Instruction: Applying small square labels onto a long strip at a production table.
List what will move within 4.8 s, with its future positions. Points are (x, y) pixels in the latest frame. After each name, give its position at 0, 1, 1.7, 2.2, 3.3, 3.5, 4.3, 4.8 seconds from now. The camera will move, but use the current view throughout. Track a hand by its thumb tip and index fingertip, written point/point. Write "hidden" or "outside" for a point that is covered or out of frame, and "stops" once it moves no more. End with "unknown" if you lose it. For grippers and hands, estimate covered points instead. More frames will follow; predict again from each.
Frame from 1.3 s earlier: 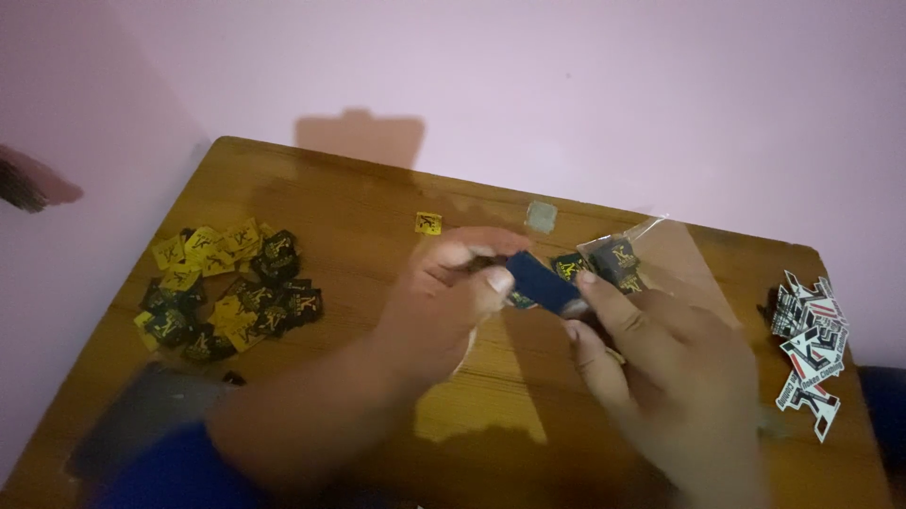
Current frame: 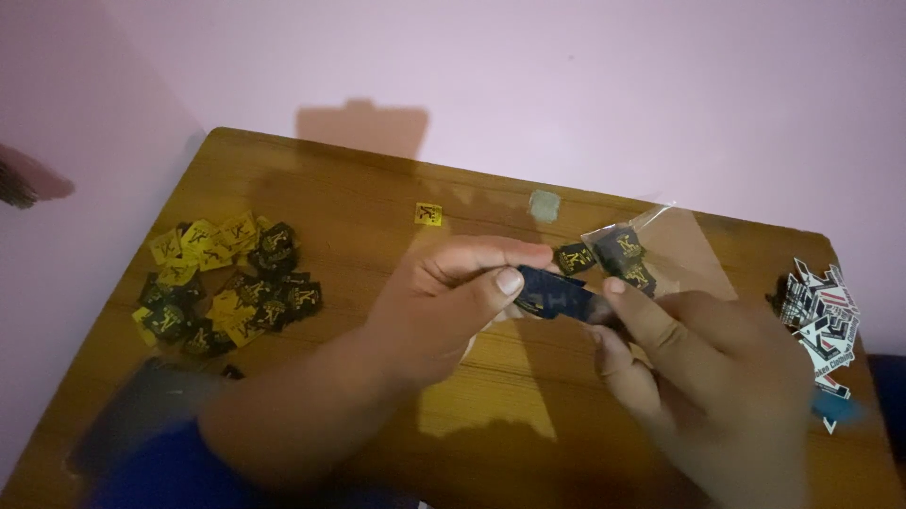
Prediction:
small black label with yellow logo: (535, 300) (519, 269) (491, 240) hidden (558, 290) (559, 296) (569, 295) (553, 294)
long shiny metal strip: (573, 301) (565, 295) (513, 330) (557, 309) stops
left hand: (516, 276)/(543, 259) (496, 285)/(487, 261) (465, 251)/(429, 251) (552, 312)/(546, 284) (535, 279)/(541, 276) (547, 304)/(561, 273) (542, 294)/(551, 286) (545, 284)/(545, 295)
right hand: (606, 327)/(611, 290) (593, 317)/(604, 281) (549, 361)/(548, 362) (554, 322)/(559, 282) (576, 300)/(581, 277) (586, 298)/(583, 286) (590, 305)/(591, 297) (571, 303)/(570, 315)

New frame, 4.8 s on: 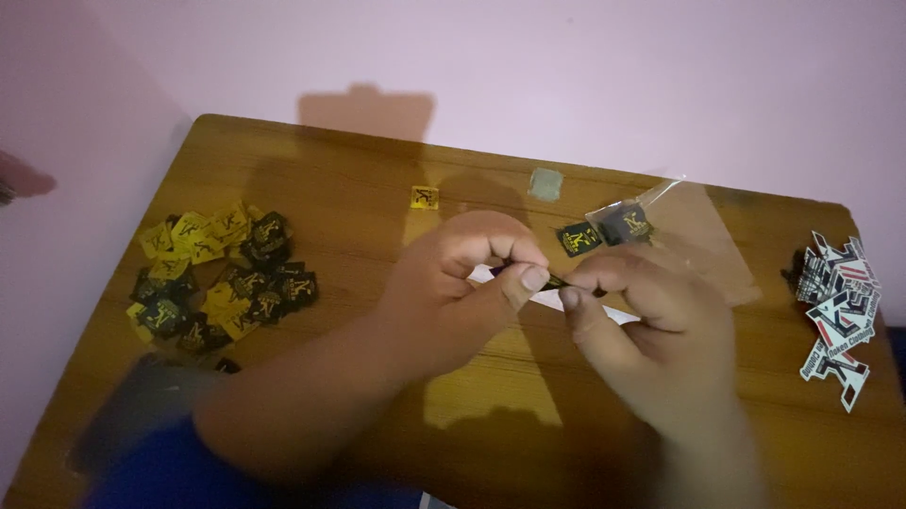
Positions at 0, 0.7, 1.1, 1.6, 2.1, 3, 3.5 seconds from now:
small black label with yellow logo: (548, 281) (559, 303) (549, 282) (564, 269) (558, 271) (582, 236) (586, 241)
long shiny metal strip: (551, 298) (551, 298) (551, 298) (551, 298) (551, 298) (551, 298) (530, 296)
left hand: (539, 270)/(540, 282) (551, 286)/(554, 293) (546, 299)/(560, 253) (531, 267)/(535, 267) (535, 258)/(538, 265) (511, 242)/(517, 223) (529, 397)/(528, 349)
right hand: (569, 289)/(568, 302) (574, 286)/(565, 277) (577, 284)/(576, 290) (599, 274)/(601, 264) (560, 282)/(560, 282) (601, 231)/(590, 220) (538, 300)/(552, 311)

